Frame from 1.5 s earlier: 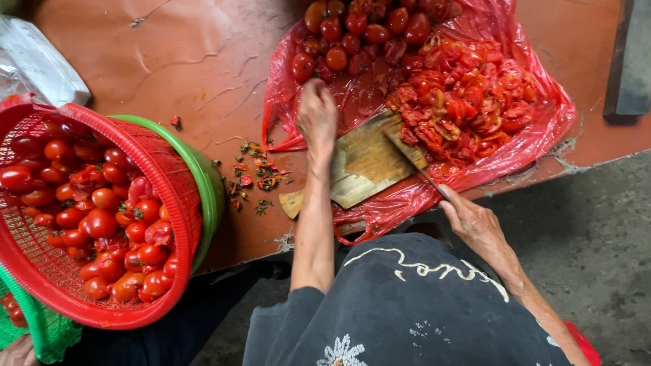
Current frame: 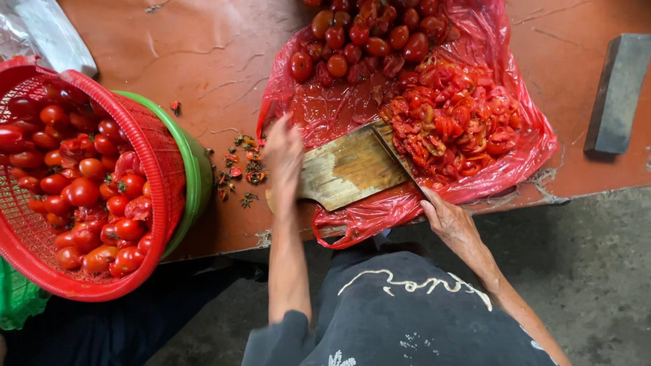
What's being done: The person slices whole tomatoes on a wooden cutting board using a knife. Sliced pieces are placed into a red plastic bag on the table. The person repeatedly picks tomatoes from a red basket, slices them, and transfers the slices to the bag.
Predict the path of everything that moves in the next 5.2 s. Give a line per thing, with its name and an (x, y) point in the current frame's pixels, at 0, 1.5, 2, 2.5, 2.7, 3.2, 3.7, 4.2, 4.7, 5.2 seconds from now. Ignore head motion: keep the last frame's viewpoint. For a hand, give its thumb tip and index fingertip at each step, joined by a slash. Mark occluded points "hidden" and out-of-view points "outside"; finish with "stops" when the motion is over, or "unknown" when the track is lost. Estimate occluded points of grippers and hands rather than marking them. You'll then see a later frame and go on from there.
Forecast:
kitchen knife: (403, 166) (405, 179) (400, 174) (386, 164) (426, 162) (435, 175) (412, 184) (414, 177) (399, 187) (415, 170)
soft red tomato: hidden (381, 168) (385, 168) (385, 166) (399, 169) (391, 159) (366, 156) (368, 154) (373, 156) (378, 171)
left hand: (295, 131)/(287, 119) (382, 173)/(378, 159) (376, 178)/(372, 163) (375, 173)/(375, 162) (398, 169)/(397, 157) (392, 161)/(390, 154) (349, 157)/(347, 153) (370, 163)/(369, 164) (376, 177)/(373, 168) (374, 173)/(374, 166)
right hand: (425, 205)/(424, 186) (432, 217)/(430, 192) (424, 216)/(423, 192) (411, 202)/(409, 180) (445, 207)/(445, 185) (452, 222)/(453, 200) (438, 227)/(434, 203) (440, 220)/(437, 197) (427, 227)/(422, 201) (435, 209)/(433, 187)

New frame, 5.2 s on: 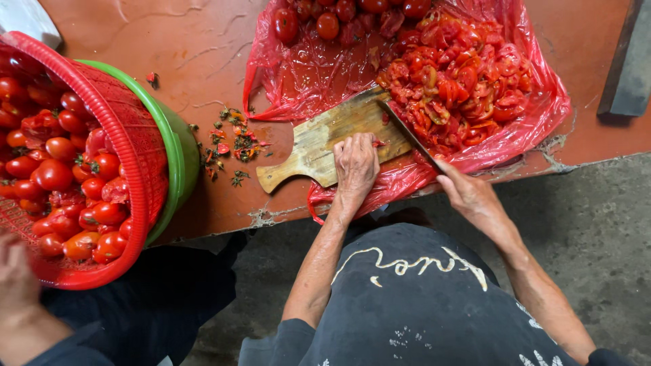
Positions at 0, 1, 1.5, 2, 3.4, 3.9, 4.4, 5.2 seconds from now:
kitchen knife: (415, 141) (406, 138) (393, 145) (391, 144) (413, 146) (400, 138) (409, 137) (407, 143)
large glossy red tomato: (286, 25) (286, 25) (291, 19) (320, 68) (377, 132) (379, 137) (393, 139) (389, 140)
left hand: (372, 146)/(372, 138) (270, 86)/(271, 80) (300, 37)/(283, 4) (319, 81)/(330, 63) (369, 145)/(369, 125) (378, 144)/(376, 124) (389, 150)/(388, 132) (388, 147)/(384, 131)
right hand: (436, 182)/(433, 159) (426, 176)/(426, 153) (416, 182)/(416, 160) (415, 182)/(414, 161) (438, 195)/(438, 171) (422, 179)/(419, 152) (433, 183)/(434, 157) (443, 188)/(439, 163)

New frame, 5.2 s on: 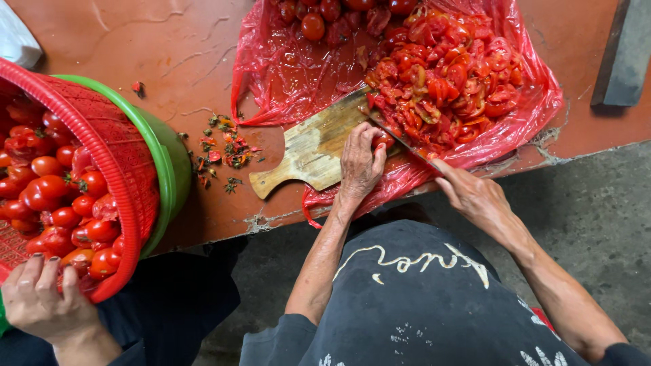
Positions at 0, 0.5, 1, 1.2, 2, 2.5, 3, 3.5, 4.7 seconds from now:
kitchen knife: (401, 140) (408, 149) (413, 99) (420, 120) (413, 145) (411, 163) (410, 154) (412, 161) (384, 131)
right hand: (439, 184)/(433, 159) (444, 196)/(441, 167) (438, 142)/(437, 120) (450, 166)/(447, 140) (440, 187)/(438, 162) (441, 207)/(434, 180) (440, 195)/(436, 169) (444, 207)/(439, 180) (412, 173)/(408, 150)

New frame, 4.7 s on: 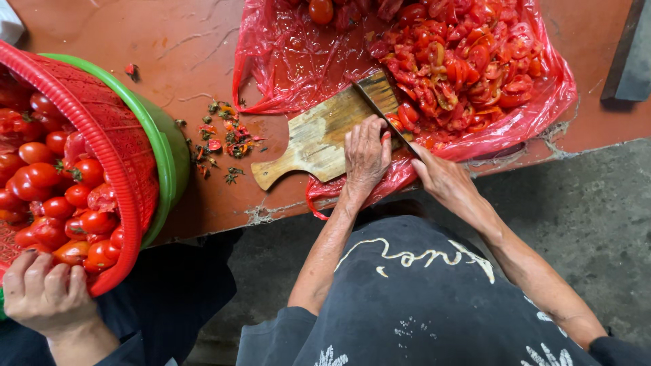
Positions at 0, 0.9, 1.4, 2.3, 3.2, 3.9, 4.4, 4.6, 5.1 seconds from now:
kitchen knife: (389, 122) (410, 124) (409, 122) (407, 144) (390, 118) (394, 107) (406, 150) (380, 125) (403, 151)
bruised red tomato: (347, 16) (334, 18) (374, 111) (389, 137) (386, 134) (396, 130) (385, 140) (383, 140) (379, 144)
left hand: (386, 137)/(383, 122) (347, 24)/(333, 4) (365, 108)/(359, 112) (387, 142)/(383, 124) (384, 138)/(382, 120) (392, 133)/(391, 115) (385, 142)/(383, 128) (382, 142)/(379, 130) (379, 146)/(375, 134)
right hand: (417, 166)/(413, 142) (433, 168)/(434, 146) (432, 165)/(430, 145) (430, 182)/(428, 157) (418, 158)/(416, 134) (417, 153)/(416, 131) (433, 196)/(431, 168) (411, 168)/(409, 145) (438, 194)/(432, 167)

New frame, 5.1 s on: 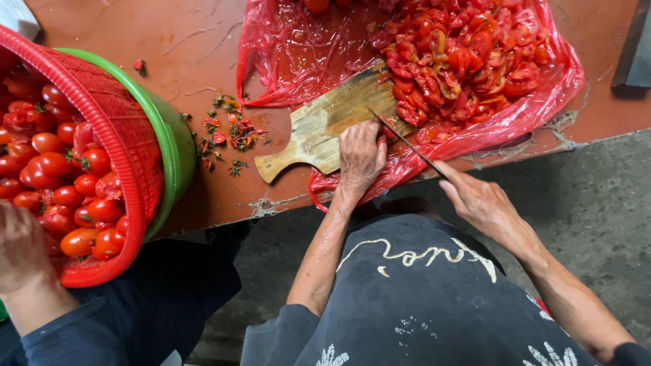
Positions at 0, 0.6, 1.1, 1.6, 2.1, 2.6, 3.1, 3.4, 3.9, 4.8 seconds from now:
kitchen knife: (407, 143) (407, 115) (425, 83) (415, 140) (404, 123) (410, 117) (413, 137) (389, 103) (418, 121) (430, 128)
ripe red tomato: hidden hidden hidden hidden outside (385, 113) (390, 114) (390, 127) (390, 119) (390, 121)
left hand: (382, 140)/(378, 127) (379, 138)/(379, 126) (406, 81)/(407, 70) outside outside (385, 122)/(381, 99) (387, 129)/(381, 108) stops
right hand: (442, 187)/(436, 159) (439, 157)/(436, 134) (449, 131)/(451, 105) (430, 177)/(431, 154) (420, 171)/(425, 148) (431, 166)/(433, 143) (442, 186)/(440, 158) (414, 150)/(413, 126) (442, 166)/(442, 141) (461, 178)/(459, 150)

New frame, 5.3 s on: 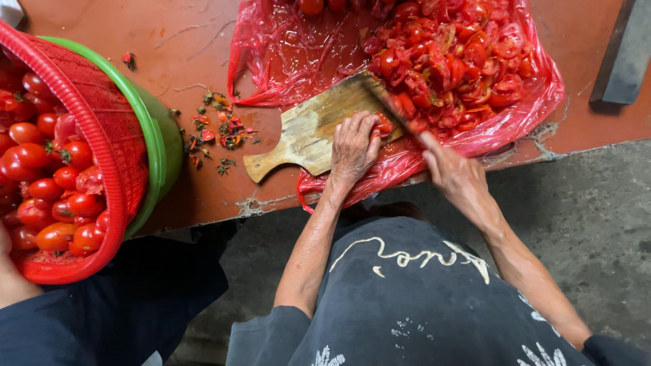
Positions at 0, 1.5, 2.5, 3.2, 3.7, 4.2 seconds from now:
kitchen knife: (397, 115) (384, 132) (394, 137) (388, 150) (403, 128) (401, 146)
ripe red tomato: (381, 126) (371, 139) hidden hidden hidden hidden
small orange-red tomato: outside outside outside (382, 6) (373, 117) (374, 124)
left hand: (377, 136)/(376, 119) (371, 139)/(371, 128) (363, 137)/(365, 127) (382, 2)/outside (376, 123)/(376, 103) (373, 134)/(369, 116)
right hand: (426, 157)/(426, 136) (409, 177)/(407, 155) (423, 179)/(422, 155) (415, 193)/(413, 171) (425, 176)/(423, 156) (425, 195)/(425, 171)

